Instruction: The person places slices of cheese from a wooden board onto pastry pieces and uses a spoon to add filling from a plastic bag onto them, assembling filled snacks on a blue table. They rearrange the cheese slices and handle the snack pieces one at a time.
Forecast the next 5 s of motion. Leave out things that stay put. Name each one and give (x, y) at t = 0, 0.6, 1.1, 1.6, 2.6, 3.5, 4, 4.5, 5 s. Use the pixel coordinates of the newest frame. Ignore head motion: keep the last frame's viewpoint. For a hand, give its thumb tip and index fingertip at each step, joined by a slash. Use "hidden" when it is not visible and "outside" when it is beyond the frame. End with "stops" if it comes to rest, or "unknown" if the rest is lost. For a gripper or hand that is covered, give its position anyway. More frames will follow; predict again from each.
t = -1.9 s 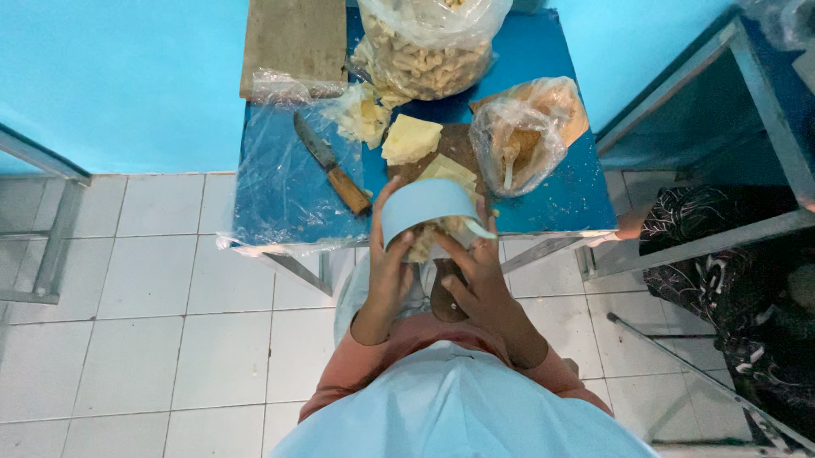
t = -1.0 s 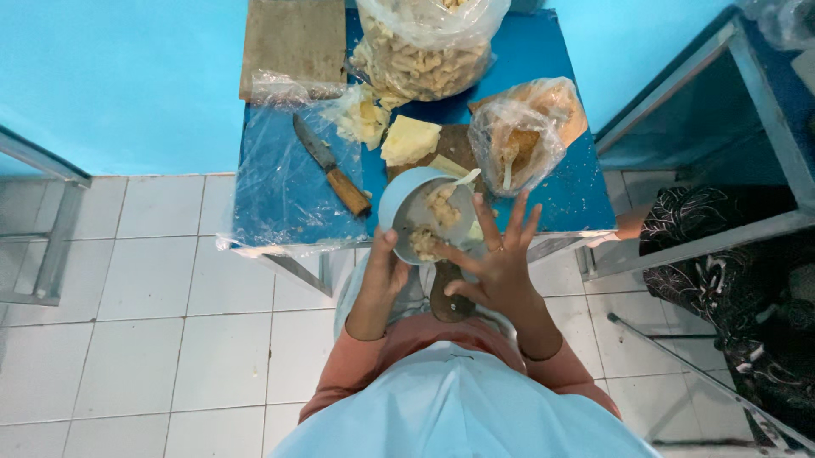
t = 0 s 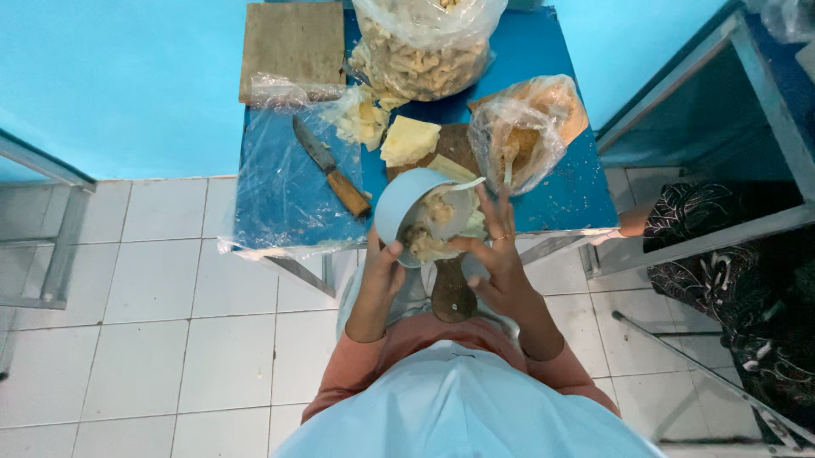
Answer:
right hand: (472, 274)/(448, 243) (469, 274)/(441, 244) (440, 282)/(433, 233) (447, 275)/(439, 234) (444, 274)/(431, 239) (451, 265)/(453, 224) (476, 254)/(444, 237) (439, 261)/(439, 215) (451, 254)/(452, 213)

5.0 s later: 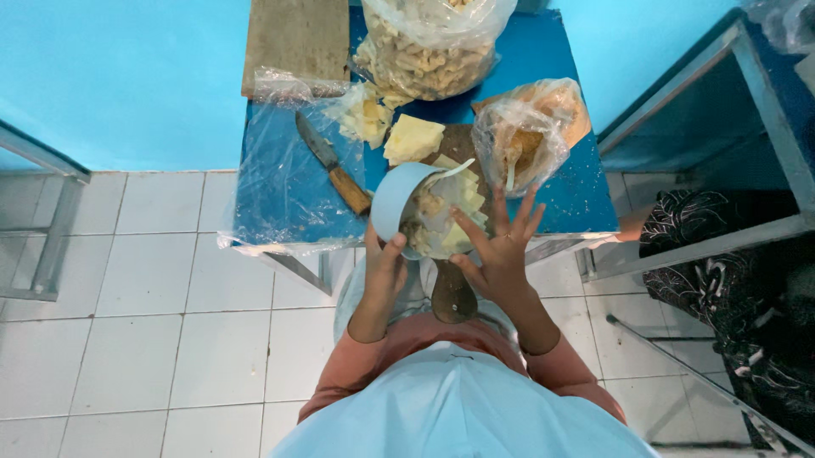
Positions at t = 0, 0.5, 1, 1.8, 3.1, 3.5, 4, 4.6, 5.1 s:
light blue bowl with paste and spoon: (415, 210) (419, 214) (522, 220) (579, 201) stops
left hand: (399, 238)/(393, 200) (380, 227)/(402, 207) (435, 242)/(441, 206) (435, 263)/(426, 250) (448, 265)/(448, 243) stops
right hand: (450, 255)/(452, 213) (442, 278)/(476, 200) (490, 254)/(607, 219) (499, 243)/(544, 213) (472, 255)/(466, 226) (469, 255)/(467, 230) (467, 256)/(459, 231) (464, 242)/(461, 221) (459, 236)/(457, 209)

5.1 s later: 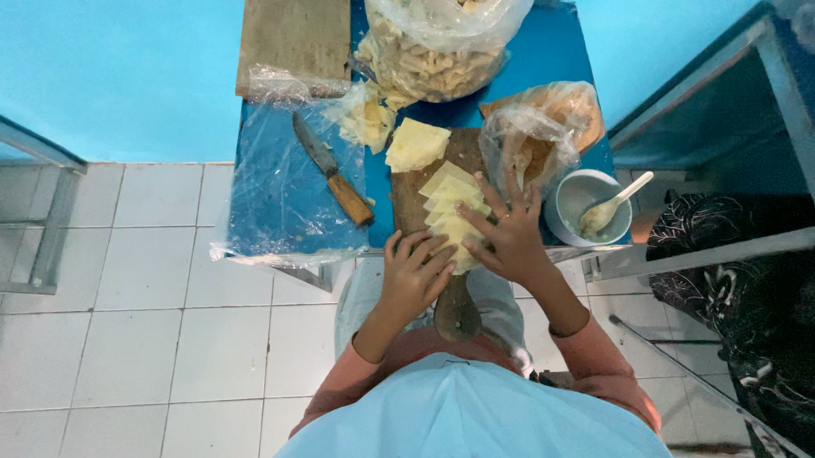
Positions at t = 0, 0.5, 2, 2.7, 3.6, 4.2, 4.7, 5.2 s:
right hand: (462, 239)/(461, 211) (464, 238)/(462, 208) (460, 222)/(467, 194) (468, 231)/(464, 207) (484, 219)/(483, 209) (467, 212)/(470, 192) (462, 205)/(468, 183) (466, 201)/(471, 183)

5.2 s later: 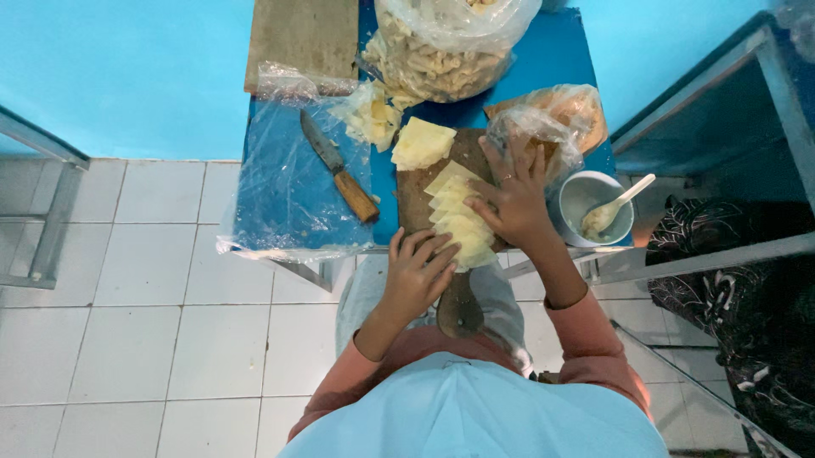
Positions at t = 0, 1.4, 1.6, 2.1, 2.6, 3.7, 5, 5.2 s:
small white plastic filling spoon: hidden hidden hidden (522, 174) (522, 174) (547, 146) (534, 195) (496, 230)
left hand: (453, 266)/(458, 247) (453, 266)/(459, 247) (454, 266)/(458, 247) (450, 263)/(457, 245) (447, 262)/(449, 241) (431, 260)/(424, 239) (440, 256)/(431, 228) (439, 255)/(428, 227)
right hand: (468, 202)/(474, 184) (454, 190)/(456, 168) (458, 188)/(463, 165) (518, 205)/(540, 186) (556, 207)/(600, 183) (552, 157)/(558, 139) (573, 203)/(593, 184) (536, 231)/(547, 210)

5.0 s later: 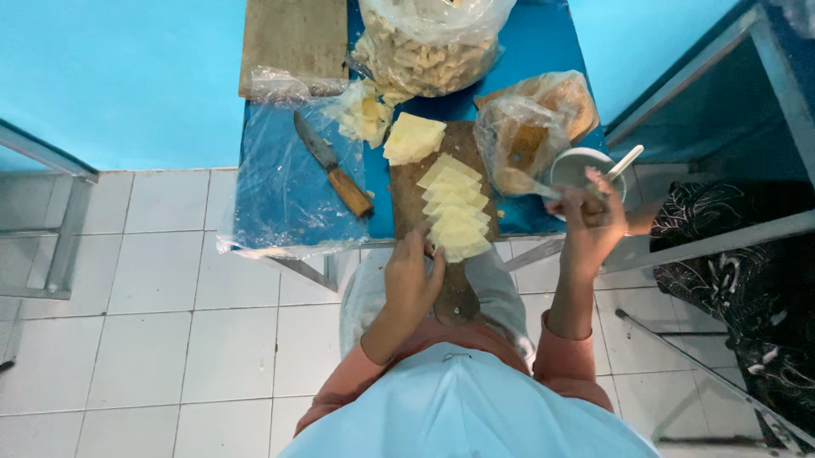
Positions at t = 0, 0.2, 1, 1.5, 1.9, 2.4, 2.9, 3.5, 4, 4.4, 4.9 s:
small white plastic filling spoon: (531, 186) (495, 222) (474, 237) (474, 240) (475, 238) (536, 160) (515, 167) stops
left hand: (440, 250)/(430, 223) (440, 250)/(427, 222) (438, 244)/(426, 218) (437, 246)/(427, 219) (438, 245)/(427, 220) (439, 247)/(442, 231) (449, 253)/(453, 239) (451, 252)/(452, 239) (450, 257)/(451, 248) stops
right hand: (571, 192)/(590, 172) (535, 222)/(545, 200) (518, 241)/(527, 229) (519, 244)/(528, 239) (521, 242)/(533, 238) (546, 189)/(556, 161) (479, 250)/(493, 214) (466, 253)/(473, 239) (471, 267)/(478, 235) (473, 258)/(490, 230) (480, 250)/(503, 216)

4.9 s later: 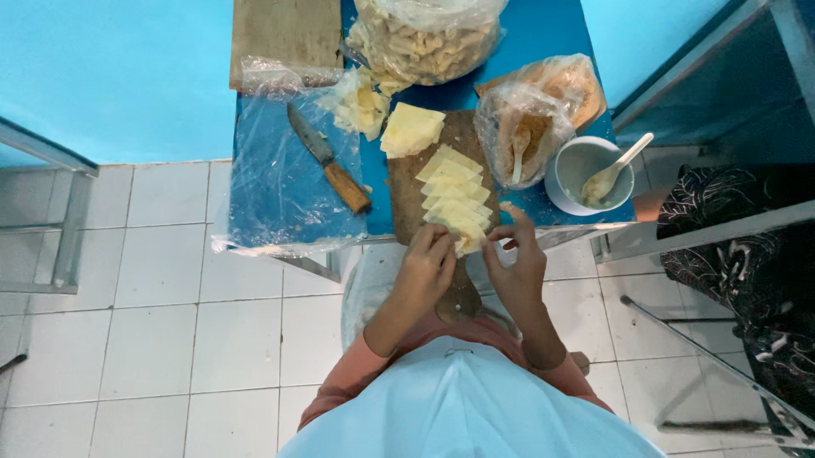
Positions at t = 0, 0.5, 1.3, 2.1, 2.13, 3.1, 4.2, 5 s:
thin yellow pastry wrapper: (466, 240) (459, 236) (459, 239) (458, 226) (457, 226) (453, 213) (467, 202) (475, 213)
left hand: (452, 250)/(455, 238) (452, 249)/(455, 228) (455, 264)/(454, 241) (449, 237)/(451, 231) (450, 238)/(452, 231) (446, 231)/(448, 225) (442, 223)/(429, 180) (421, 212)/(398, 177)
right hand: (483, 240)/(506, 205) (463, 249)/(472, 229) (472, 242)/(483, 209) (467, 236)/(460, 202) (467, 236)/(460, 203) (462, 227)/(454, 194) (475, 203)/(491, 175) (478, 221)/(468, 173)

